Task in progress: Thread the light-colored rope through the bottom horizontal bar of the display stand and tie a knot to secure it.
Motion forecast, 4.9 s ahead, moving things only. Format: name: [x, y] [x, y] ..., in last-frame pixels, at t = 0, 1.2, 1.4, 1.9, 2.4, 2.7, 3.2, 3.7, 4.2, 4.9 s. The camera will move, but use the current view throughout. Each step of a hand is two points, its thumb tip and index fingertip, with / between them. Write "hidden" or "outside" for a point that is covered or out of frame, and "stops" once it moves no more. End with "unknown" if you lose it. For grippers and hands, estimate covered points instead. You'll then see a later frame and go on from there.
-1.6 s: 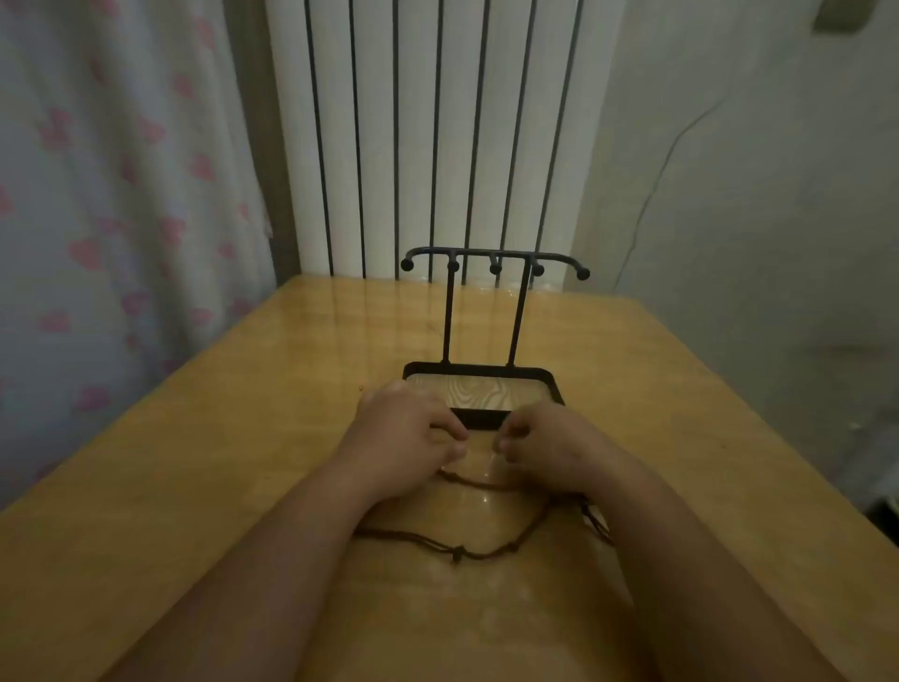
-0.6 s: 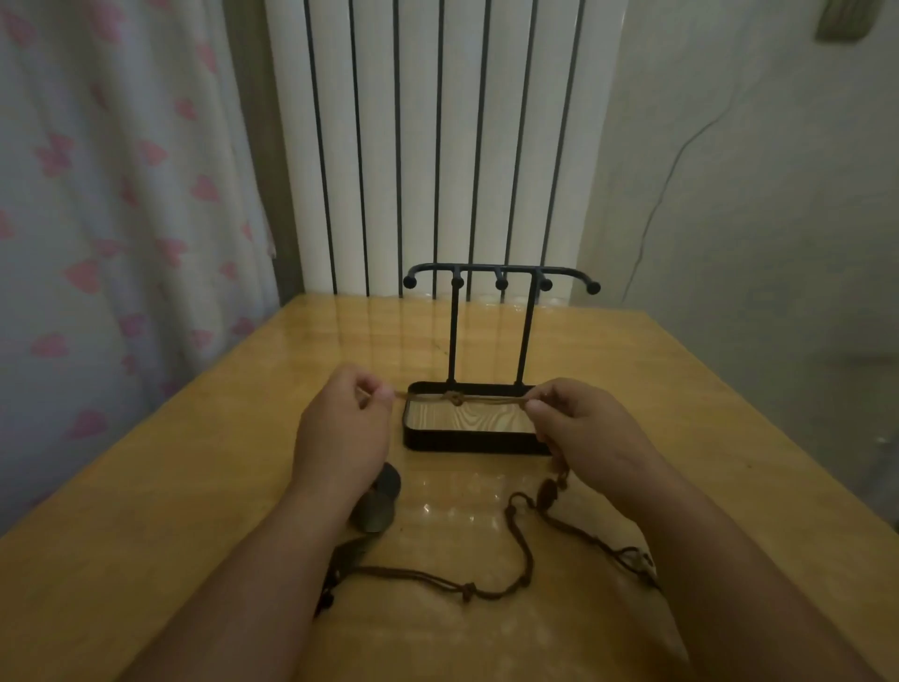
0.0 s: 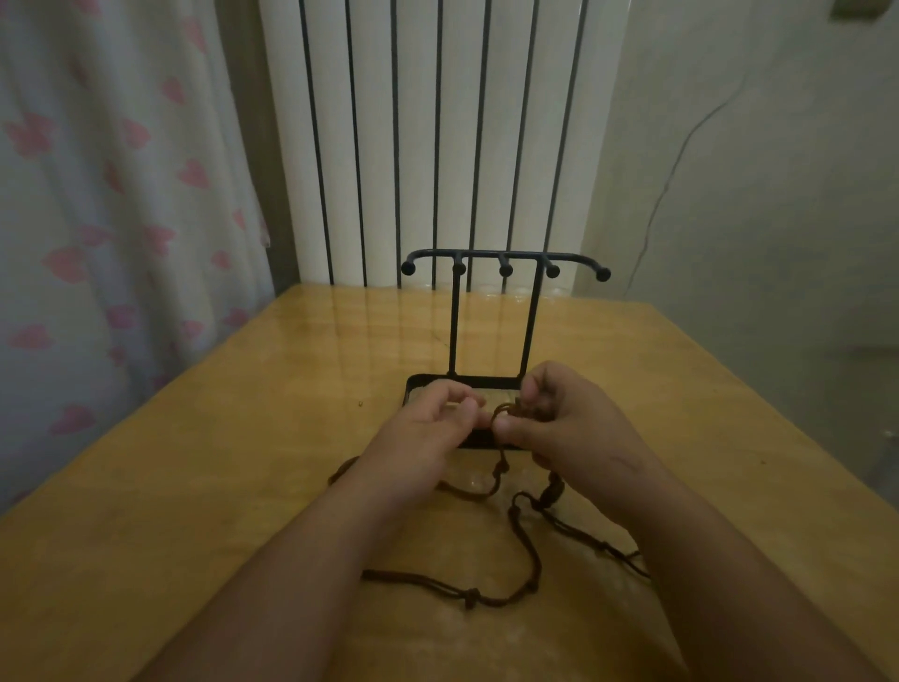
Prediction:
light brown cord necklace with dark disc pendants: [500, 416] [456, 410] [448, 406] [481, 419] [510, 427] [495, 412] [488, 398] [492, 406] [491, 401] [485, 446]
left hand: [476, 395]/[493, 390] [431, 379]/[445, 393] [420, 386]/[434, 403] [451, 386]/[470, 366] [507, 434]/[527, 417] [484, 413]/[504, 407] [468, 403]/[488, 397] [471, 402]/[490, 404] [487, 400]/[493, 408] [481, 419]/[487, 420]
right hand: [492, 418]/[515, 404] [541, 398]/[514, 383] [542, 401]/[512, 372] [531, 386]/[512, 379] [535, 372]/[514, 373] [534, 376]/[514, 376] [498, 396]/[492, 383] [497, 402]/[490, 394] [502, 389]/[483, 394] [479, 420]/[461, 410]

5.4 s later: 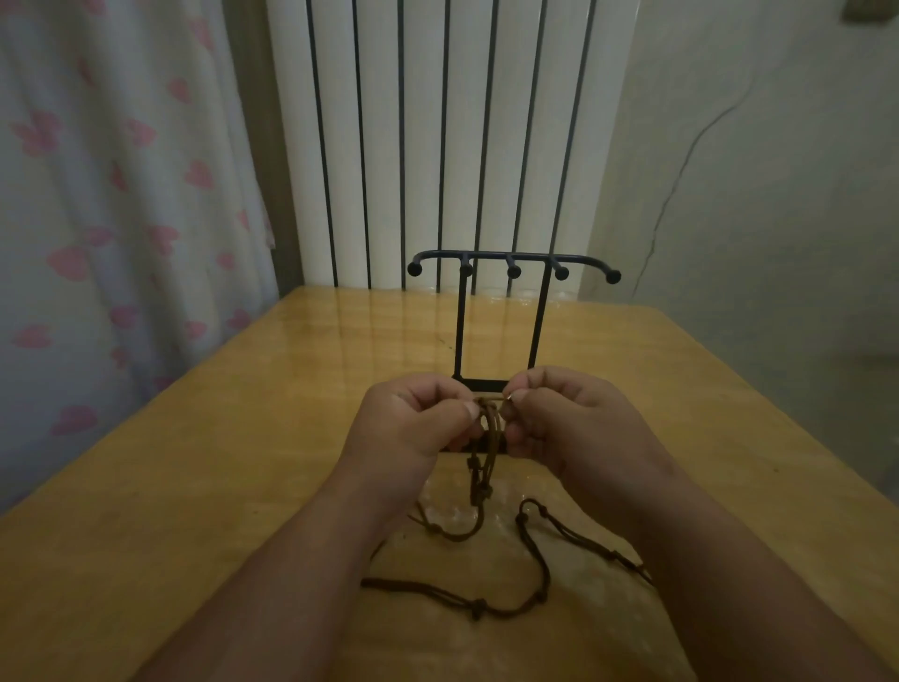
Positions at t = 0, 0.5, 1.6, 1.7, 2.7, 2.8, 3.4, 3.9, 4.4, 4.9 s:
left hand: [477, 408]/[491, 416] [481, 404]/[491, 412] [486, 410]/[491, 429] [476, 411]/[487, 428] [480, 401]/[496, 411] [484, 395]/[495, 409] [475, 409]/[487, 423] [477, 412]/[500, 426] [459, 410]/[466, 422] [452, 410]/[469, 378]
right hand: [514, 399]/[494, 403] [504, 388]/[498, 383] [496, 403]/[484, 398] [500, 400]/[489, 403] [506, 392]/[493, 405] [508, 391]/[492, 404] [512, 386]/[500, 396] [526, 382]/[507, 379] [491, 396]/[487, 405] [481, 418]/[488, 415]

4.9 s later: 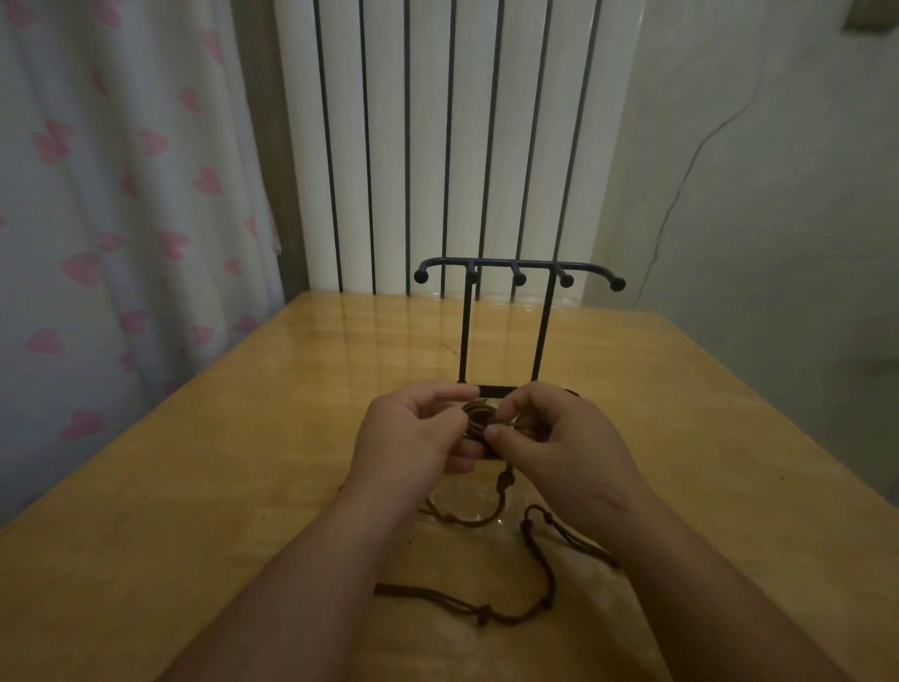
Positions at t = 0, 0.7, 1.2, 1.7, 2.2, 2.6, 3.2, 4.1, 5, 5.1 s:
light brown cord necklace with dark disc pendants: [480, 419] [486, 425] [483, 425] [487, 426] [501, 425] [493, 423] [488, 422] [515, 411] stops
left hand: [458, 417]/[475, 385] [476, 403]/[489, 411] [453, 410]/[469, 403] [450, 409]/[474, 381] [474, 407]/[497, 390] [461, 399]/[477, 379] [461, 429]/[483, 361] [463, 408]/[486, 404] [489, 405]/[508, 407] [488, 405]/[507, 403]
right hand: [487, 424]/[494, 422] [497, 426]/[493, 425] [492, 418]/[497, 416] [556, 372]/[533, 377] [549, 386]/[533, 364] [481, 446]/[479, 427] [531, 390]/[502, 409] [527, 417]/[504, 428] [521, 410]/[502, 423] [520, 415]/[505, 417]

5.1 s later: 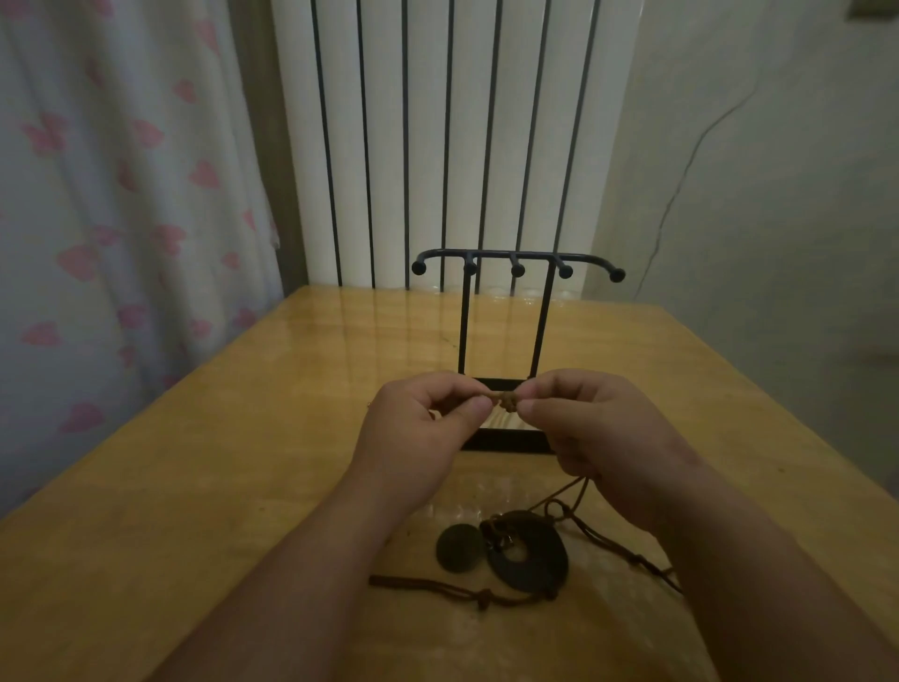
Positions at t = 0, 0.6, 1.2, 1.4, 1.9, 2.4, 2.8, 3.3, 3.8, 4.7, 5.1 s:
light brown cord necklace with dark disc pendants: [507, 402] [506, 395] [504, 395] [503, 402] [500, 400] [500, 402] [491, 416] [471, 423] [489, 408] [505, 407] [505, 412]
left hand: [486, 396]/[505, 395] [495, 407]/[490, 390] [490, 395]/[504, 389] [487, 397]/[503, 387] [481, 396]/[484, 390] [487, 398]/[503, 395] [481, 407]/[489, 402] [449, 381]/[463, 387] [472, 391]/[486, 402] [475, 394]/[486, 413] [468, 400]/[479, 399]
right hand: [518, 407]/[503, 408] [517, 395]/[505, 400] [513, 390]/[499, 402] [512, 398]/[503, 399] [510, 395]/[508, 397] [507, 406]/[502, 405] [491, 417]/[489, 413] [514, 395]/[510, 397] [502, 388]/[488, 385] [527, 399]/[524, 393] [523, 410]/[506, 392]

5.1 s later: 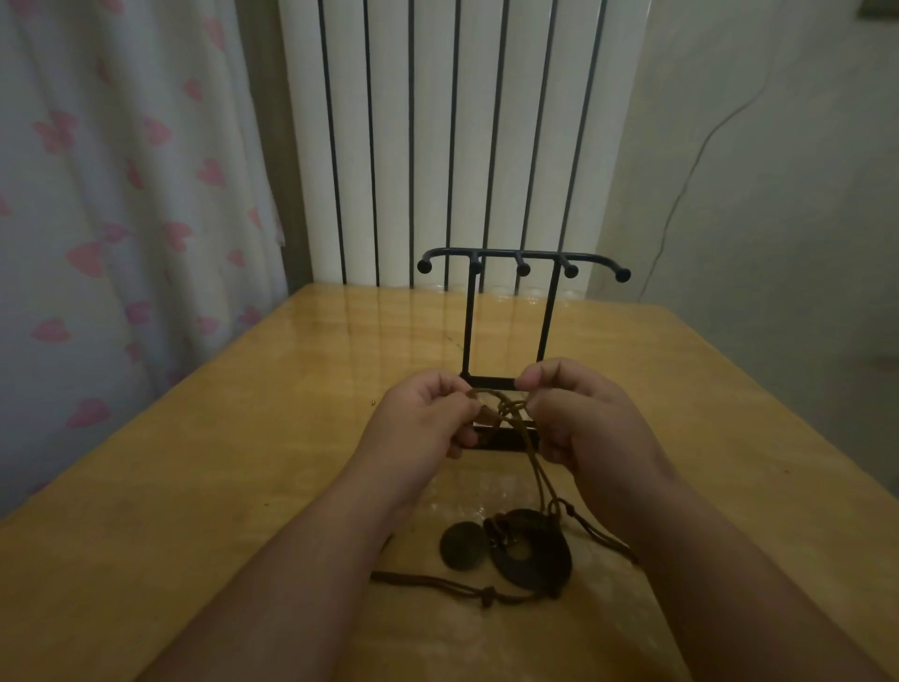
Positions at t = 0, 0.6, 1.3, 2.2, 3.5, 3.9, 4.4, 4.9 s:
light brown cord necklace with dark disc pendants: [510, 411] [503, 416] [512, 424] [520, 458] [521, 450] [510, 444] [505, 414] [510, 409]
left hand: [473, 399]/[484, 398] [458, 389]/[465, 371] [500, 422]/[518, 395] [489, 405]/[508, 401] [479, 395]/[501, 385] [481, 407]/[501, 404] [481, 390]/[502, 381] [488, 420]/[501, 402]
right hand: [528, 409]/[511, 391] [528, 404]/[507, 396] [534, 377]/[508, 383] [496, 400]/[495, 402] [543, 372]/[527, 377] [596, 347]/[581, 350] [527, 372]/[502, 389] [575, 374]/[557, 388]

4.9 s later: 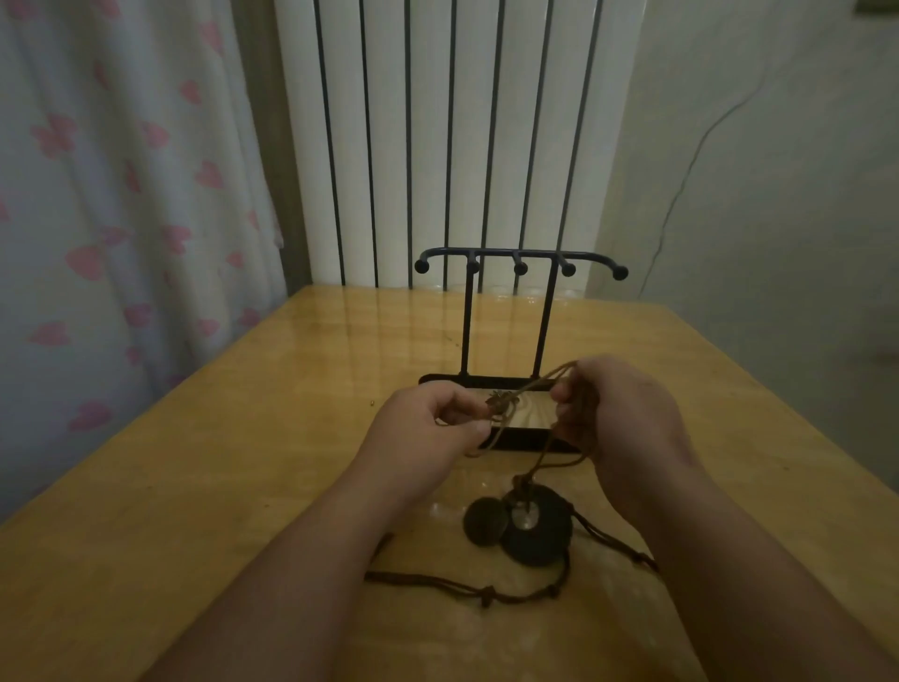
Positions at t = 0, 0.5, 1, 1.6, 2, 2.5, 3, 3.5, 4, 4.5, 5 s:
light brown cord necklace with dark disc pendants: [508, 408] [520, 409] [495, 438] [490, 409] [497, 411] [495, 408] [497, 412] [497, 413] [498, 426] [494, 416] [496, 428]
left hand: [486, 419]/[499, 401] [434, 359]/[455, 388] [457, 394]/[474, 385] [444, 397]/[466, 360] [479, 403]/[474, 402] [492, 407]/[494, 407] [489, 408]/[498, 400] [490, 406]/[504, 411] [488, 417]/[494, 430] [484, 405]/[498, 419] [491, 420]/[497, 430]
right hand: [573, 373]/[555, 387] [552, 415]/[562, 438] [528, 398]/[509, 389] [494, 410]/[496, 413] [513, 401]/[497, 401] [505, 399]/[496, 396] [502, 402]/[495, 407] [501, 407]/[491, 419] [498, 421]/[491, 421] [499, 403]/[491, 412] [495, 428]/[495, 424]

